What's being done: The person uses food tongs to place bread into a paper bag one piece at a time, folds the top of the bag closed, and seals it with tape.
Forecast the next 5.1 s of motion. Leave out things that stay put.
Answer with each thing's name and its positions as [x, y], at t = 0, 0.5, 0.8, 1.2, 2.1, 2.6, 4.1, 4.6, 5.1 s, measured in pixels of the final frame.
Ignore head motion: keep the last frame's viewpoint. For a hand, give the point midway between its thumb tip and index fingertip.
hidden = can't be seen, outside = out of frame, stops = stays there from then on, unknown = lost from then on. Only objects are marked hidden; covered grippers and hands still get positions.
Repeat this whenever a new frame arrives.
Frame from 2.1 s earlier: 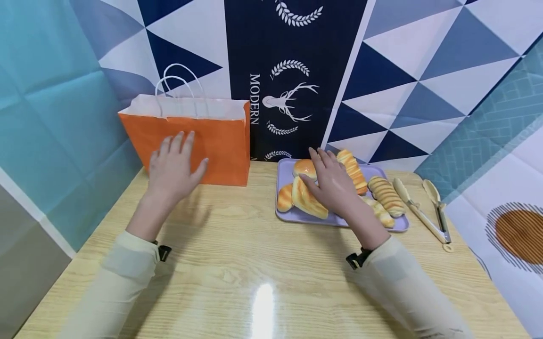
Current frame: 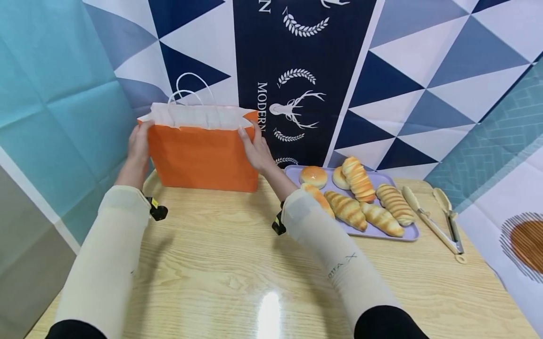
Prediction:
orange paper bag: [204, 149] [203, 155] [206, 162] [209, 177] [214, 183] [215, 182] stops
left hand: [161, 120] [162, 125] [161, 136] [159, 156] [162, 164] [157, 136] [180, 146] [181, 150] [182, 152]
right hand: [254, 123] [260, 128] [266, 135] [270, 147] [279, 162] [289, 162] unknown

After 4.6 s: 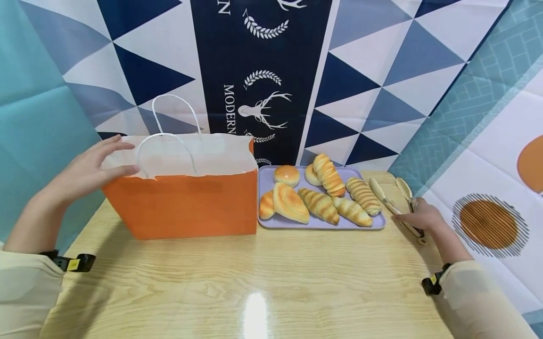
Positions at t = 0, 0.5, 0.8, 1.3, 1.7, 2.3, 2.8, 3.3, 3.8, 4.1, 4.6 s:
cream food tongs: [398, 202] [400, 202] [403, 198] [413, 180] [399, 172] [357, 183] [350, 188] [350, 186] [348, 167] [335, 154] [296, 134]
orange-striped spiral bread: [329, 175] [329, 175] [329, 175] [329, 175] [329, 175] [329, 175] [329, 175] [329, 173] [324, 149] [308, 132] [266, 113]
right hand: [416, 209] [415, 214] [420, 207] [430, 195] [410, 186] [376, 195] [368, 200] [366, 193] [365, 172] [353, 161] [322, 150]

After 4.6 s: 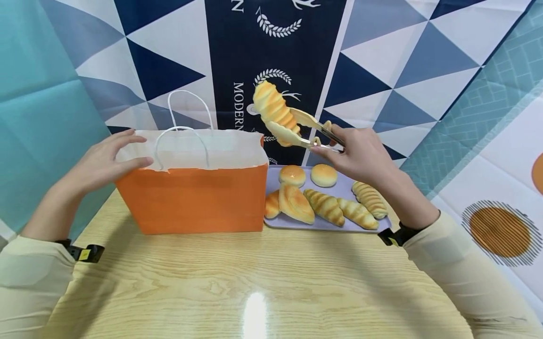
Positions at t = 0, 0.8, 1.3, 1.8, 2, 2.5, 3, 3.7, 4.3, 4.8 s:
cream food tongs: [312, 134] [263, 131] [251, 141] [246, 152] [243, 151] [252, 142] [296, 134] [326, 170] [319, 201] [318, 213]
orange-striped spiral bread: [277, 112] [223, 115] [209, 128] [210, 146] [205, 154] hidden hidden hidden hidden hidden
right hand: [332, 151] [282, 145] [268, 147] [264, 156] [266, 161] [277, 156] [322, 156] [342, 182] [337, 207] [333, 221]

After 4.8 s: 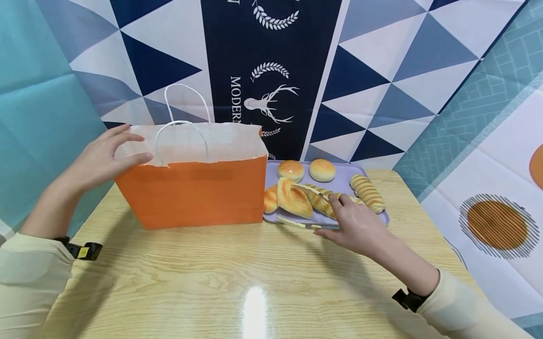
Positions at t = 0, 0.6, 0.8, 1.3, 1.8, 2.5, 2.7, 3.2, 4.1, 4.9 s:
cream food tongs: [316, 208] [318, 206] [318, 206] [320, 203] [328, 173] [304, 127] [291, 122] [256, 129] [250, 146] [270, 134]
triangular flat bread: [294, 198] [294, 198] [294, 198] [295, 196] [298, 162] [268, 112] [250, 107] [217, 119] [215, 144] hidden
right hand: [331, 216] [334, 213] [335, 212] [336, 208] [344, 179] [323, 134] [307, 127] [276, 135] [270, 155] [293, 150]

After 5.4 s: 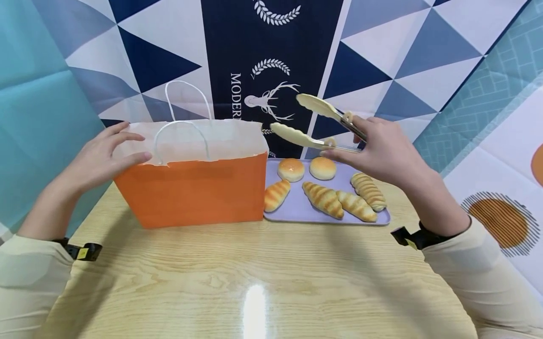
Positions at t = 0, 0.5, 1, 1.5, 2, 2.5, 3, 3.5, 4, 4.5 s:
cream food tongs: [324, 128] [356, 147] [355, 171] [346, 175] [343, 176] [344, 173] [344, 164] [337, 151] [331, 132] [305, 121]
pale round bun: [322, 169] [322, 169] [322, 169] [322, 169] [321, 168] [321, 166] [320, 154] [309, 138] [296, 114] [270, 105]
right hand: [347, 149] [372, 162] [370, 179] [363, 188] [358, 188] [356, 181] [359, 167] [352, 161] [348, 149] [325, 140]

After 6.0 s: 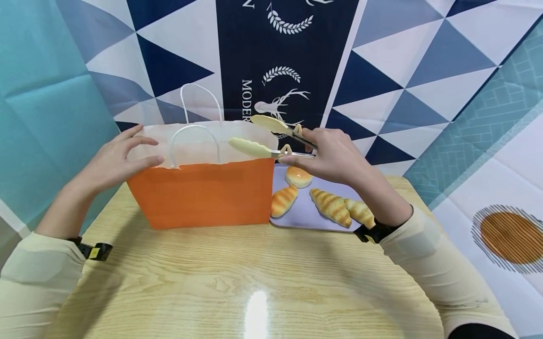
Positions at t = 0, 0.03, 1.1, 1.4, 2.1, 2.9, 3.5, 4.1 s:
cream food tongs: [280, 140] [281, 140] [331, 154] [326, 167] [318, 177] [316, 178] [321, 158] [319, 135]
glossy round bun: [299, 176] [299, 176] [299, 176] [299, 176] [299, 176] [299, 175] [301, 153] [293, 124]
right hand: [303, 157] [304, 158] [348, 169] [343, 170] [334, 181] [330, 180] [336, 169] [335, 148]

